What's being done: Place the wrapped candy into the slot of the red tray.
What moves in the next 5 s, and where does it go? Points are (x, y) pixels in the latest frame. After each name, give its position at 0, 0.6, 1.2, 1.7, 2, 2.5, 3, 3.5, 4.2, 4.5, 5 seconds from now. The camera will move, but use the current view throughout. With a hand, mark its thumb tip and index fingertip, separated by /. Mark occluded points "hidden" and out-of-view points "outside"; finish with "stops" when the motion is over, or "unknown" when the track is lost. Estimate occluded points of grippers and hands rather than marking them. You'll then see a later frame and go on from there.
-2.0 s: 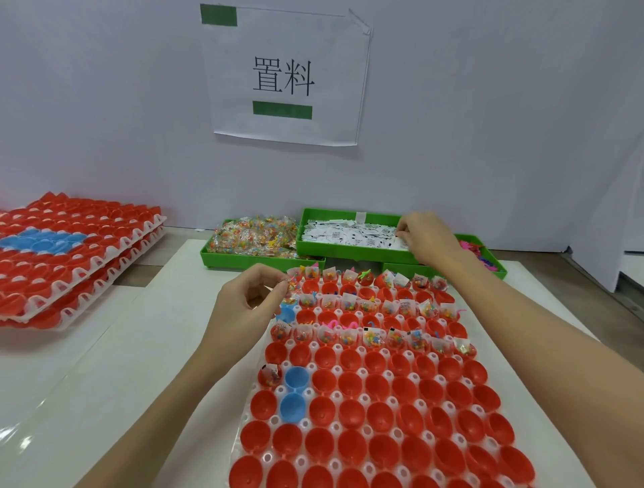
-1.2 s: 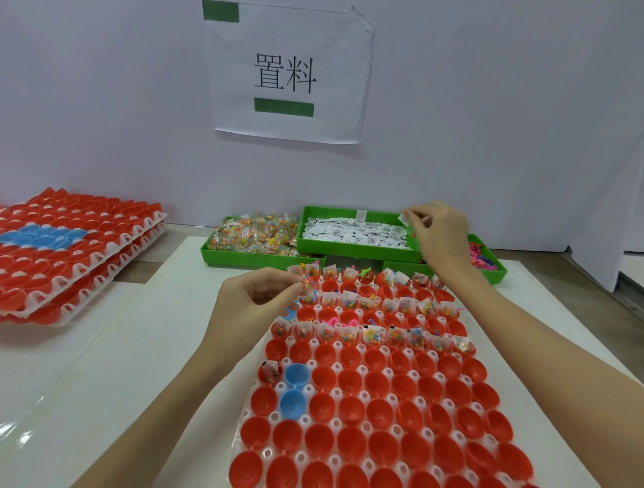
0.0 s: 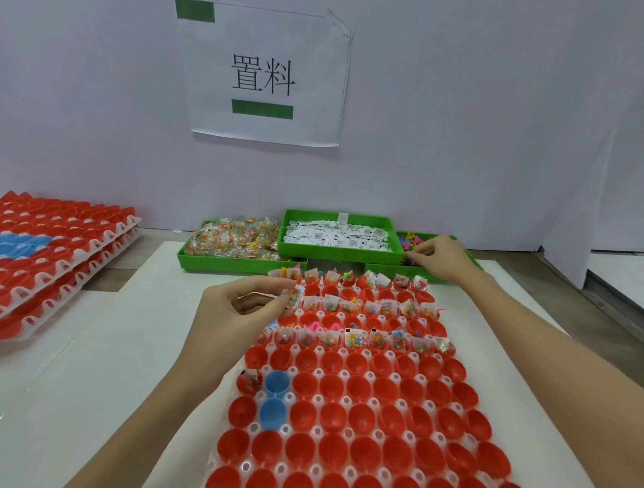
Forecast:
clear-wrapped candy: (294, 295) (279, 289) (280, 289) (298, 291) (296, 307) (279, 364) (276, 386) stops
small white paper slip: (297, 293) (282, 285) (283, 286) (300, 286) (294, 300) (278, 357) hidden hidden hidden (277, 380) (278, 378)
small orange-red plastic toy: hidden hidden (420, 235) (329, 276) (303, 292) (281, 356) hidden hidden hidden hidden (277, 383)
left hand: (286, 295)/(294, 281) (270, 287)/(276, 273) (273, 286)/(277, 273) (291, 292)/(287, 253) (292, 311)/(286, 295) (282, 364)/(277, 351) (279, 383)/(278, 374) (273, 383)/(272, 377) (275, 384)/(276, 377) (274, 379)/(277, 374) (204, 290)/(206, 272)
right hand: (406, 253)/(409, 255) (405, 256)/(409, 256) (420, 233)/(421, 242) (331, 284)/(329, 279) (304, 298)/(301, 296) (286, 357)/(280, 355) (281, 372)/(275, 368) (279, 374)/(268, 362) (276, 377)/(279, 368) (284, 361)/(278, 361) (342, 291)/(322, 306)

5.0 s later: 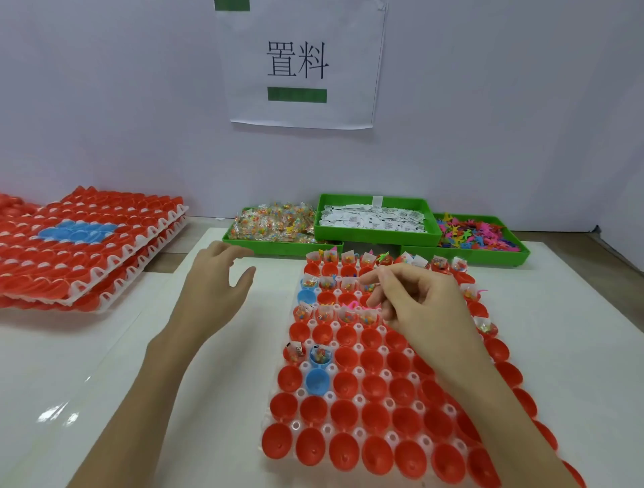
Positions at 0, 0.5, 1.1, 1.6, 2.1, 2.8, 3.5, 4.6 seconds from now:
clear-wrapped candy: hidden hidden (274, 222) (301, 248) (310, 258) (311, 266) (334, 263) (317, 259)
small white paper slip: hidden hidden hidden hidden hidden (402, 214) (353, 255) (312, 253)
left hand: (250, 270)/(250, 253) (277, 233)/(278, 235) (271, 224)/(274, 219) (292, 248)/(311, 232) (299, 261)/(309, 247) (311, 267)/(307, 240) (333, 269)/(330, 265) (312, 252)/(320, 241)
right hand: (382, 268)/(362, 282) (404, 257)/(382, 272) (401, 259)/(380, 274) (398, 255)/(381, 257) (423, 232)/(387, 223) (407, 207)/(409, 210) (355, 252)/(357, 257) (491, 237)/(475, 228)

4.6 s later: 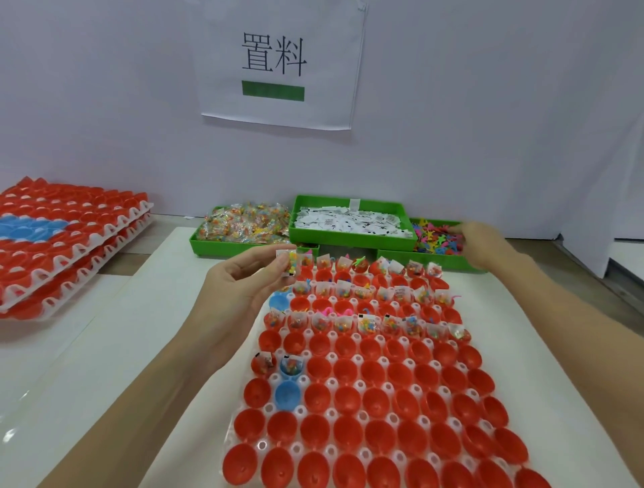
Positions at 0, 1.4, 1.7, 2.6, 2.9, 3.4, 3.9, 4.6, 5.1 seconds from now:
clear-wrapped candy: (290, 264) (328, 305) (330, 304) (321, 365) (322, 369) (322, 372) (317, 369) stops
small white paper slip: (285, 258) (325, 300) (327, 297) (320, 360) (321, 365) (321, 368) (319, 366) stops
small yellow plastic toy: hidden (334, 301) (335, 302) (323, 363) (322, 365) stops
left hand: (285, 256)/(293, 245) (327, 300)/(327, 291) (331, 301)/(327, 282) (325, 359)/(322, 350) (319, 368)/(316, 363) (319, 370)/(317, 361) (317, 358)/(317, 350) (316, 356)/(320, 349) (249, 235)/(251, 218)
right hand: (464, 243)/(450, 233) (331, 304)/(331, 317) (339, 311)/(338, 294) (323, 356)/(328, 341) (324, 361)/(325, 355) (326, 368)/(319, 363) (327, 369)/(317, 364) (340, 320)/(333, 339) (413, 262)/(393, 287)

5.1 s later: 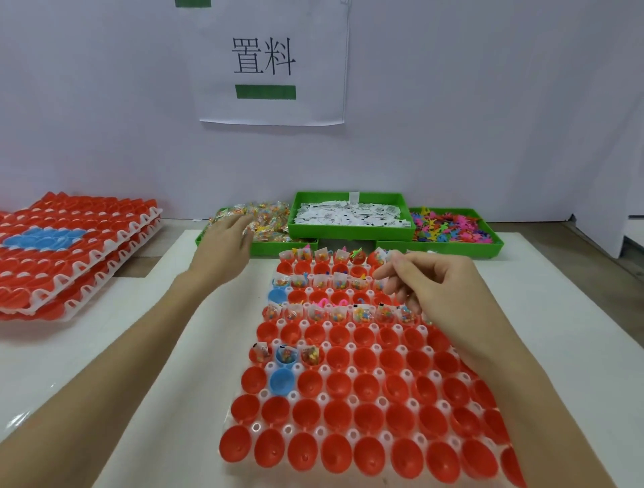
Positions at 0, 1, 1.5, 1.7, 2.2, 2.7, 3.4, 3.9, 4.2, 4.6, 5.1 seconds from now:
clear-wrapped candy: hidden (268, 254) (276, 271) (271, 265) (276, 270) (279, 272) (298, 270) (321, 287) (317, 282) (303, 276) (299, 274)
small white paper slip: hidden hidden hidden hidden hidden (399, 219) (367, 243) (322, 285) (318, 286) (303, 280) (299, 278)
left hand: (248, 233)/(250, 217) (265, 261)/(260, 258) (271, 272)/(268, 269) (265, 269)/(263, 266) (270, 272)/(269, 269) (272, 273)/(273, 270) (293, 275)/(295, 264) (321, 290)/(317, 281) (314, 284)/(316, 270) (301, 277)/(298, 272) (295, 274)/(293, 270)
right hand: (397, 250)/(377, 275) (425, 217)/(401, 203) (400, 221)/(401, 222) (407, 213)/(399, 215) (400, 208)/(400, 210) (418, 224)/(398, 224) (362, 231)/(362, 225) (321, 274)/(317, 266) (344, 256)/(333, 253) (469, 227)/(454, 227) (443, 240)/(440, 237)

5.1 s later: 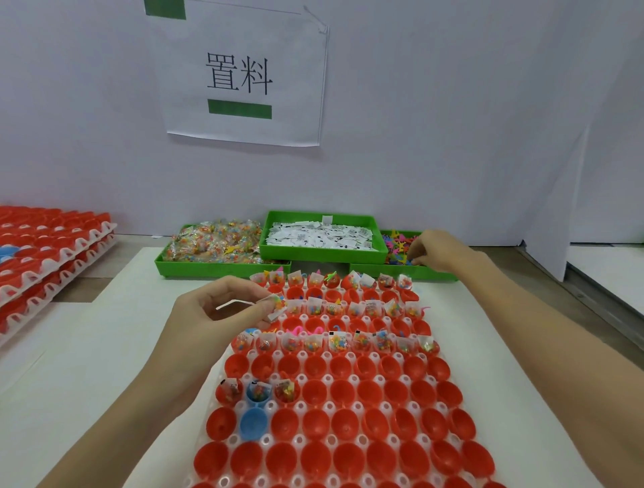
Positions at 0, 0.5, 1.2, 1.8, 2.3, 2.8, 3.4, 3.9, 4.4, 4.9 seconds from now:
clear-wrapped candy: (276, 304) (279, 306) (287, 313) (316, 334) (324, 381) (319, 394) stops
small white paper slip: (276, 308) (279, 310) (288, 316) (317, 336) (321, 387) (318, 391) (318, 389) stops
small blue plastic toy: hidden hidden (421, 220) (321, 318) (324, 370) (322, 377) (319, 385) (325, 381) stops
left hand: (272, 304)/(269, 298) (276, 307)/(272, 301) (284, 313)/(281, 306) (309, 338)/(310, 325) (322, 382)/(317, 374) (314, 393)/(315, 385) (316, 393)/(315, 394) (318, 390)/(317, 387) (238, 271)/(238, 259) (238, 254)/(246, 257)
right hand: (413, 263)/(410, 260) (410, 260)/(411, 259) (422, 219)/(423, 218) (325, 320)/(321, 314) (330, 364)/(319, 366) (323, 383)/(314, 381) (320, 385)/(312, 386) (333, 343)/(320, 350) (363, 308)/(350, 314) (384, 295)/(373, 300)

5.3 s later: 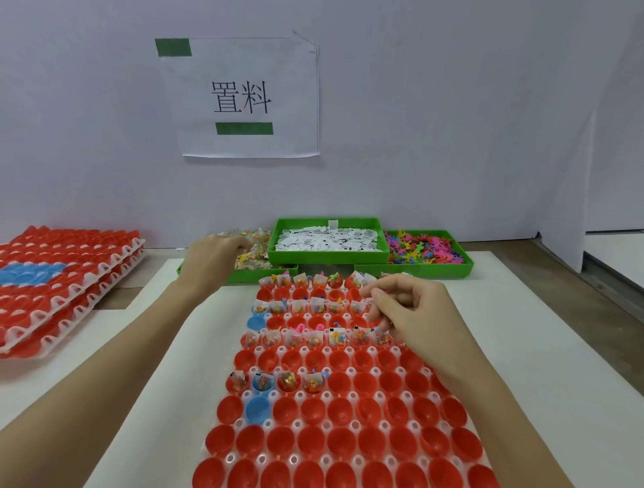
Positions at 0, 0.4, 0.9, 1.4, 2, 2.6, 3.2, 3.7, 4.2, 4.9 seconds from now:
clear-wrapped candy: (251, 244) (263, 282) (271, 294) (272, 297) (274, 299) (299, 313) (309, 336) (292, 324) (289, 317) (305, 331)
small white paper slip: hidden hidden hidden hidden (375, 242) (326, 289) (310, 332) (291, 321) (288, 315) (304, 328)
left hand: (238, 245)/(242, 248) (255, 285)/(265, 274) (262, 301)/(271, 284) (265, 302)/(272, 287) (270, 303)/(276, 289) (294, 319)/(295, 301) (307, 338)/(308, 311) (293, 325)/(295, 311) (290, 321)/(292, 309) (304, 332)/(306, 313)
right hand: (377, 292)/(364, 295) (382, 284)/(368, 285) (381, 242)/(359, 234) (370, 242)/(374, 248) (378, 238)/(371, 233) (328, 280)/(323, 279) (315, 316)/(309, 319) (416, 251)/(414, 252) (407, 259)/(418, 258) (355, 285)/(356, 274)

